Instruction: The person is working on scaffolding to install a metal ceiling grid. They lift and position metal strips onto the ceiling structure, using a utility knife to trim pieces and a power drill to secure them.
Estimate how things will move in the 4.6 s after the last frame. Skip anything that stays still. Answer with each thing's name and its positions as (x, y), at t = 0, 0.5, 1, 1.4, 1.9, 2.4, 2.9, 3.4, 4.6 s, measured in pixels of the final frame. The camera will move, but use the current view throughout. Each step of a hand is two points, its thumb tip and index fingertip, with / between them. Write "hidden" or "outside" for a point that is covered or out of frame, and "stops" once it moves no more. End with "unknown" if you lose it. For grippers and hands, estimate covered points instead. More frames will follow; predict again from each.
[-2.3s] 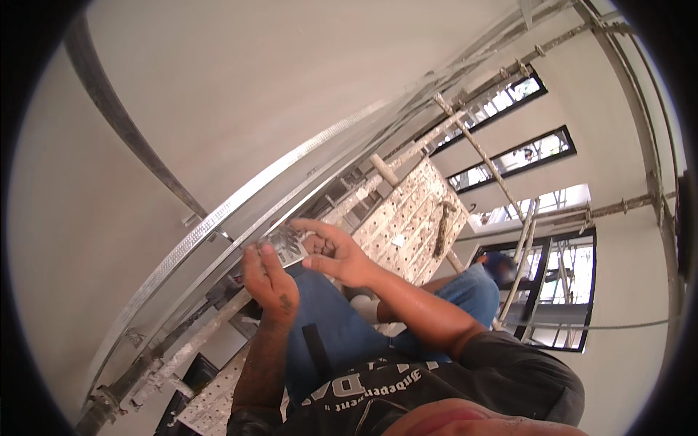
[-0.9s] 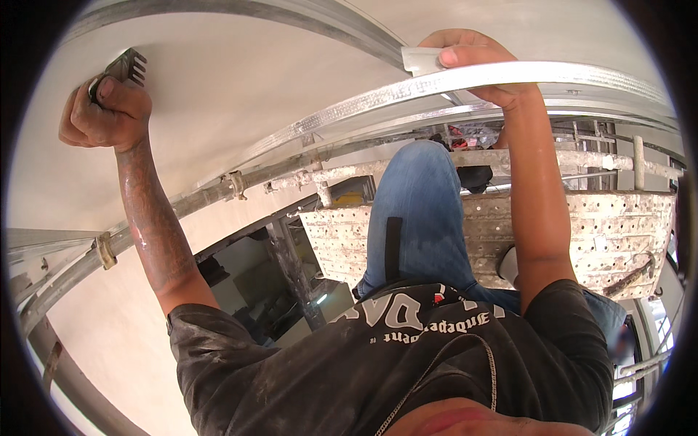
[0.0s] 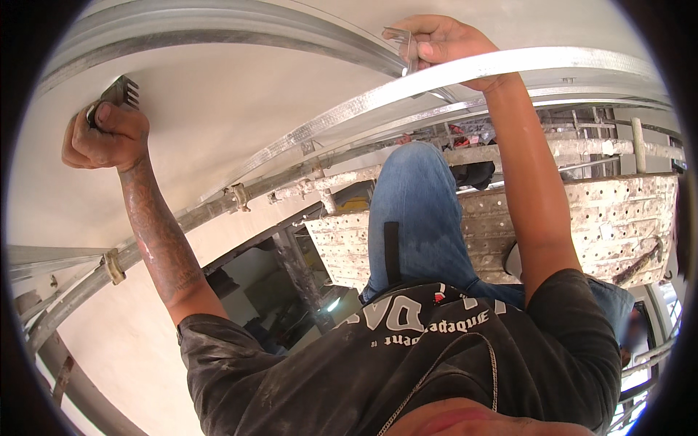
toothed metal clip: (408, 49) (417, 48) (395, 47) (387, 45) (388, 50) (382, 45) (378, 44) (384, 46) (392, 43)
right hand: (417, 48)/(385, 31) (426, 58)/(389, 36) (402, 38)/(378, 31) (391, 31)/(371, 31) (391, 43)/(381, 44) (389, 48)/(402, 69) (384, 33)/(393, 66) (371, 34)/(384, 69) (389, 36)/(383, 50)

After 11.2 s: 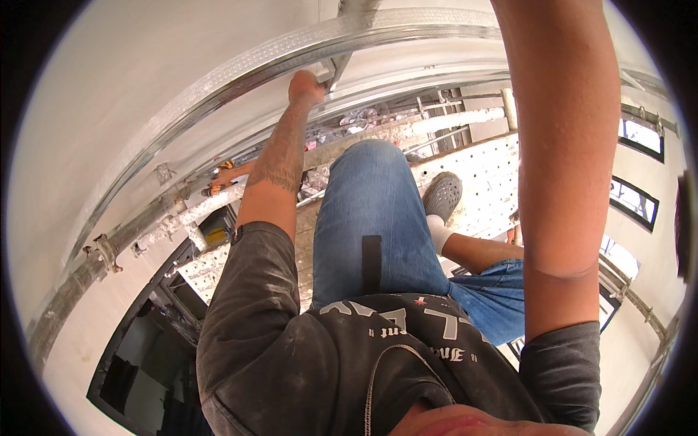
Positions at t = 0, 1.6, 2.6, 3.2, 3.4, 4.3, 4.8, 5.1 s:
left hand: (327, 88)/(309, 76) (332, 93)/(323, 89) (324, 91)/(316, 86) (323, 90)/(315, 84) (326, 83)/(316, 81) (360, 104)/(352, 92) (318, 90)/(308, 85) (323, 87)/(318, 84)

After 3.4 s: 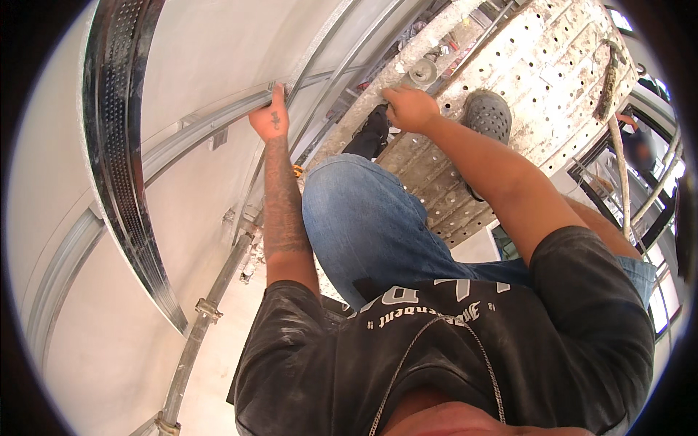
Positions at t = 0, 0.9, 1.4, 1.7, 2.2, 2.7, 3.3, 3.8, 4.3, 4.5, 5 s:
left hand: (278, 86)/(271, 87) (306, 93)/(293, 85) (284, 90)/(275, 90) (287, 82)/(283, 82) (289, 84)/(283, 88) (275, 81)/(272, 78) (272, 76)/(271, 87) (274, 90)/(270, 99) (270, 86)/(269, 92) (254, 99)/(254, 98) (282, 85)/(263, 94)
right hand: (391, 108)/(387, 97) (388, 111)/(388, 100) (390, 110)/(383, 100) (476, 39)/(458, 25) (524, 136)/(522, 118) (538, 141)/(535, 126) (533, 138)/(525, 126) (534, 145)/(526, 135) (535, 145)/(526, 134) (533, 137)/(525, 128) (537, 92)/(539, 77)

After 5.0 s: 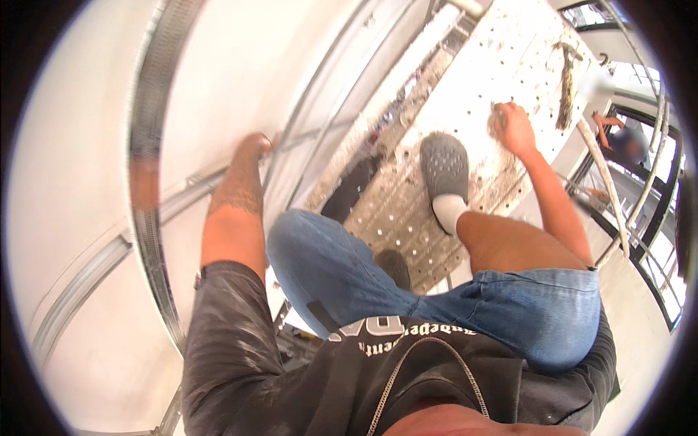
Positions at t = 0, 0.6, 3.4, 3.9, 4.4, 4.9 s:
left hand: (269, 146)/(255, 154) (358, 98)/(347, 71) unknown
right hand: (494, 119)/(493, 104) (467, 87)/(459, 76) unknown

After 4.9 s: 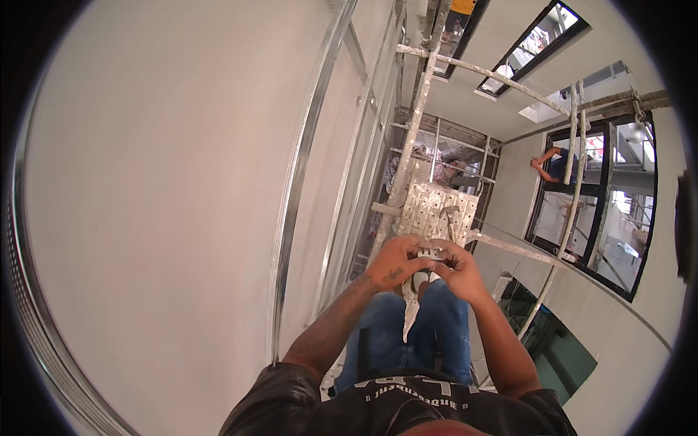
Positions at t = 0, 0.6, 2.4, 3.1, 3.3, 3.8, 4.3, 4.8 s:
toothed metal clip: (430, 253) (408, 216) (366, 62) (354, 52) (357, 55) (352, 61) stops
left hand: (431, 265)/(428, 251) (401, 220)/(400, 203) (350, 35)/(327, 26) (349, 35)/(323, 26) (352, 35)/(324, 24) (347, 33)/(322, 26) (350, 34)/(325, 27) (355, 32)/(328, 24)
right hand: (431, 265)/(430, 244) (415, 218)/(413, 210) (363, 59)/(355, 57) (357, 59)/(350, 58) (362, 62)/(355, 60) (359, 66)/(354, 64) (364, 70)/(356, 67) (359, 73)/(355, 68)

